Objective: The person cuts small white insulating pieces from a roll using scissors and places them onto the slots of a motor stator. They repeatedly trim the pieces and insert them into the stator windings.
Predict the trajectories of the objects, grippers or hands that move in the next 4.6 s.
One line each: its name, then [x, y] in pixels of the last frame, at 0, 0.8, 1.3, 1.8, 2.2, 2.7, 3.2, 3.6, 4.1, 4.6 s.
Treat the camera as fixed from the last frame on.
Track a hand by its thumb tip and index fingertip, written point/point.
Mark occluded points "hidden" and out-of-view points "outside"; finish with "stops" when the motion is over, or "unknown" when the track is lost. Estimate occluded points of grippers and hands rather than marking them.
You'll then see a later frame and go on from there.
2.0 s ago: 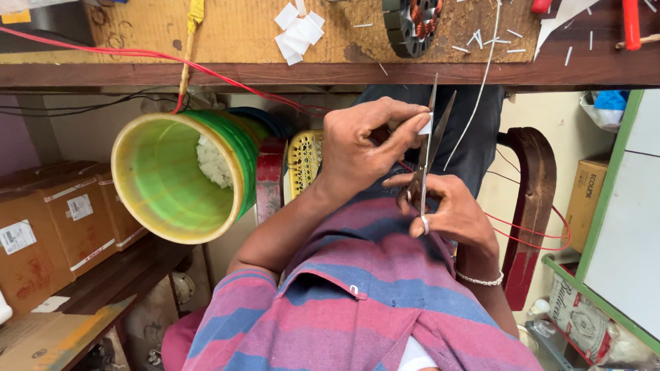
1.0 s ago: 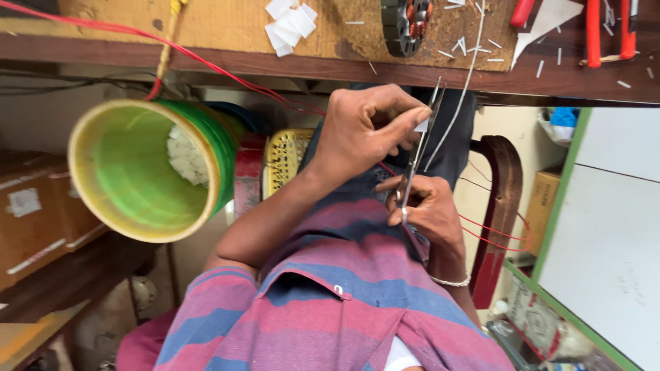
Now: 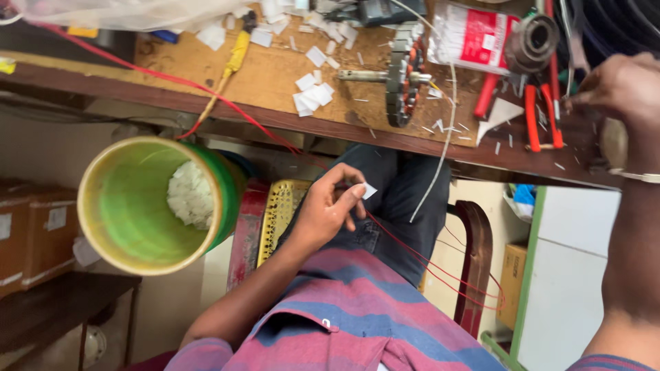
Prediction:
small white insulating piece: [369, 191] [402, 208] [405, 199] [398, 208] [407, 240] [409, 255] [423, 145] [402, 74] [397, 68] [406, 67]
left hand: [366, 191]/[367, 188] [398, 207]/[398, 197] [399, 198]/[397, 196] [393, 210]/[388, 207] [404, 252]/[411, 236] [416, 272]/[400, 267] [392, 157]/[373, 132] [395, 107]/[382, 62] [393, 102]/[383, 52] [394, 106]/[378, 54]
right hand: [597, 64]/[612, 58] [402, 214]/[410, 209] [407, 200]/[413, 194] [401, 208]/[408, 200] [408, 234]/[410, 229] [405, 270]/[416, 254] [427, 152]/[433, 150] [401, 72]/[405, 69] [401, 70]/[399, 64] [414, 69]/[419, 62]

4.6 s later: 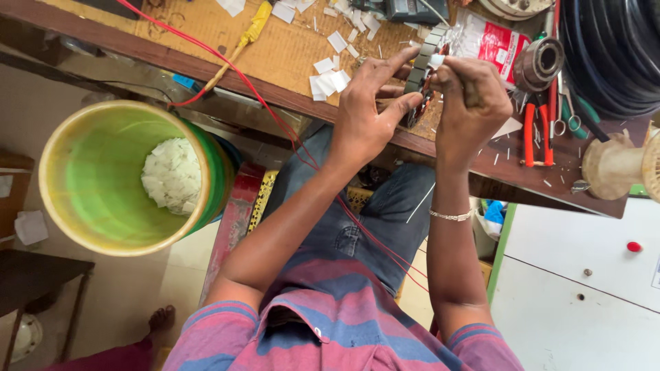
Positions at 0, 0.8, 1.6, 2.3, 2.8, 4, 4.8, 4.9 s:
metal scissors: [562, 89] [562, 89] [562, 89] [562, 89] hidden [404, 184] [419, 221] [508, 192]
small white insulating piece: hidden hidden hidden [273, 94] [319, 112] [403, 159] [409, 155] [419, 157]
motor stator with copper windings: [426, 74] [425, 74] [431, 93] stops
left hand: [419, 99]/[415, 43] [361, 63]/[352, 30] [294, 104]/[289, 61] [273, 96]/[270, 92] [317, 109]/[327, 94] [400, 155]/[400, 149] [407, 149]/[409, 149] [414, 154]/[419, 150]
right hand: [443, 65]/[449, 59] [440, 70]/[439, 55] [563, 189]/[563, 178] [546, 121]/[575, 96] [538, 220]/[551, 202] [387, 247]/[370, 208] [392, 231]/[397, 224] [423, 216]/[428, 190]

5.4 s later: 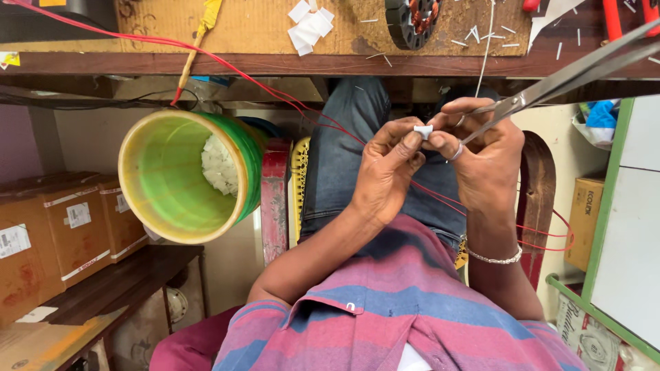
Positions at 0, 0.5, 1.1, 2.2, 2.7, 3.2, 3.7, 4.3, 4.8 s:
metal scissors: [521, 101] [484, 121] [406, 155] [395, 157] [394, 158] [394, 171] [387, 169] [384, 167] [467, 146]
small white insulating piece: [423, 132] [423, 148] [383, 126] [385, 125] [384, 126] [381, 143] [374, 144] [371, 138] [366, 128]
left hand: [411, 139]/[411, 130] [424, 153]/[426, 143] [380, 127]/[373, 90] [382, 119]/[393, 114] [383, 121]/[395, 116] [375, 139]/[387, 135] [368, 137]/[381, 135] [367, 133]/[376, 129] [364, 121]/[374, 113]
right hand: [433, 139]/[449, 107] [428, 155]/[434, 129] [404, 223]/[381, 165] [404, 233]/[383, 203] [398, 232]/[375, 191] [398, 239]/[379, 205] [391, 236]/[380, 211] [390, 234]/[383, 214] [422, 204]/[411, 185]

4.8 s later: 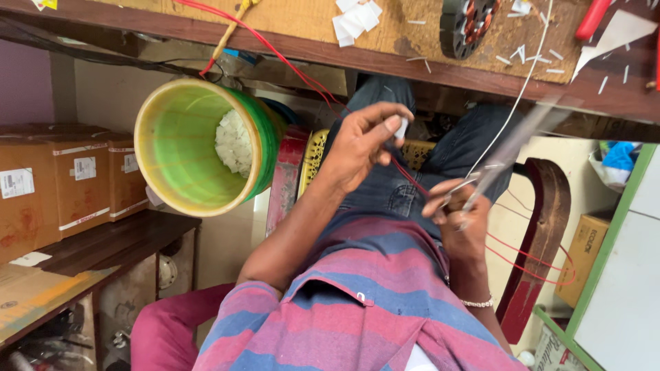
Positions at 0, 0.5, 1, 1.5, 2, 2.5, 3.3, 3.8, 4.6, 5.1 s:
metal scissors: [500, 160] [504, 159] [510, 177] [423, 184] [417, 188] [409, 186] [407, 192] [406, 194] outside outside
small white insulating piece: [400, 127] [403, 128] [406, 130] [410, 132] [399, 140] [392, 141] [394, 152] [391, 155] [377, 145] [398, 152]
left hand: [400, 119]/[411, 113] [425, 195]/[454, 180] [446, 192]/[448, 185] [411, 143]/[408, 91] [397, 141]/[407, 130] [393, 142]/[400, 130] [391, 144]/[400, 141] [387, 146]/[394, 145] [375, 140]/[378, 134] [395, 150]/[404, 140]
right hand: [443, 210]/[432, 190] [442, 185]/[452, 167] [449, 193]/[461, 168] [423, 252]/[393, 191] [435, 259]/[391, 216] [415, 257]/[391, 220] [407, 258]/[396, 234] [405, 257]/[403, 241] outside outside

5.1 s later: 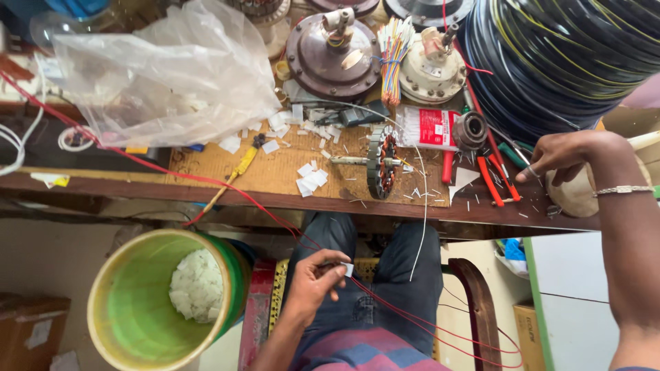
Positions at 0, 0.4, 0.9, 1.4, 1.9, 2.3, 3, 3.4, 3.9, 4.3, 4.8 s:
metal scissors: [521, 157] [506, 154] stops
small white insulating piece: [346, 270] [360, 275] [387, 281] [395, 282] [397, 267] [407, 277] [405, 266] [382, 187] [375, 170] [377, 165] [376, 163]
left hand: [344, 269]/[348, 260] [359, 273]/[362, 263] [381, 283]/[380, 275] [392, 283]/[391, 277] [398, 267]/[393, 268] [412, 280]/[413, 262] [399, 265]/[393, 269] [385, 200]/[358, 175] [376, 191]/[363, 163] stops
right hand: [519, 179]/[538, 174] [515, 175]/[521, 170] [392, 289]/[388, 270] [396, 291]/[399, 286] [399, 272]/[400, 264] [405, 270]/[408, 272] [406, 268]/[413, 266] [388, 185]/[391, 185] [378, 171]/[382, 168] [381, 168]/[385, 157] [378, 167]/[380, 161]

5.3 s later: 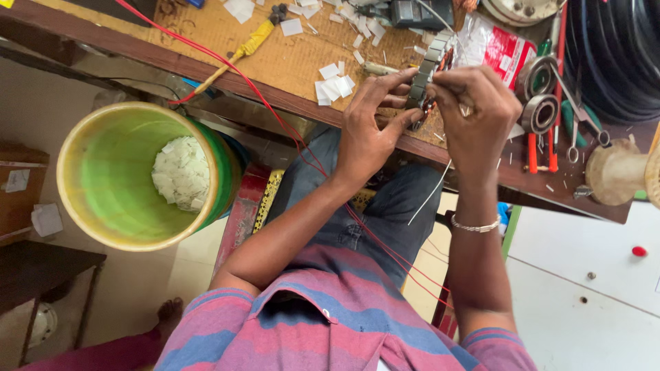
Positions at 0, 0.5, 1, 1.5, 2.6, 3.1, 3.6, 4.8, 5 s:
metal scissors: [579, 111] [579, 111] [579, 111] hidden [558, 135] [523, 213] [406, 233] [387, 218] [385, 223]
small white insulating piece: hidden hidden hidden [321, 67] [261, 75] [393, 196] [423, 201] [406, 192] [403, 199]
motor stator with copper windings: [429, 80] [432, 81] [421, 83] [432, 99] stops
left hand: [422, 113]/[414, 66] [425, 112]/[412, 75] [410, 114]/[400, 76] [325, 75]/[319, 58] [265, 74]/[261, 73] [389, 196]/[397, 174] [421, 201]/[426, 177] [408, 188]/[412, 185] [404, 194]/[404, 192]
right hand: [432, 79]/[439, 71] [464, 92]/[444, 72] [454, 94]/[435, 84] [508, 121]/[494, 112] [557, 151]/[585, 128] [474, 235]/[476, 225] [403, 297]/[369, 255] [374, 273]/[366, 253] [375, 279]/[366, 257]

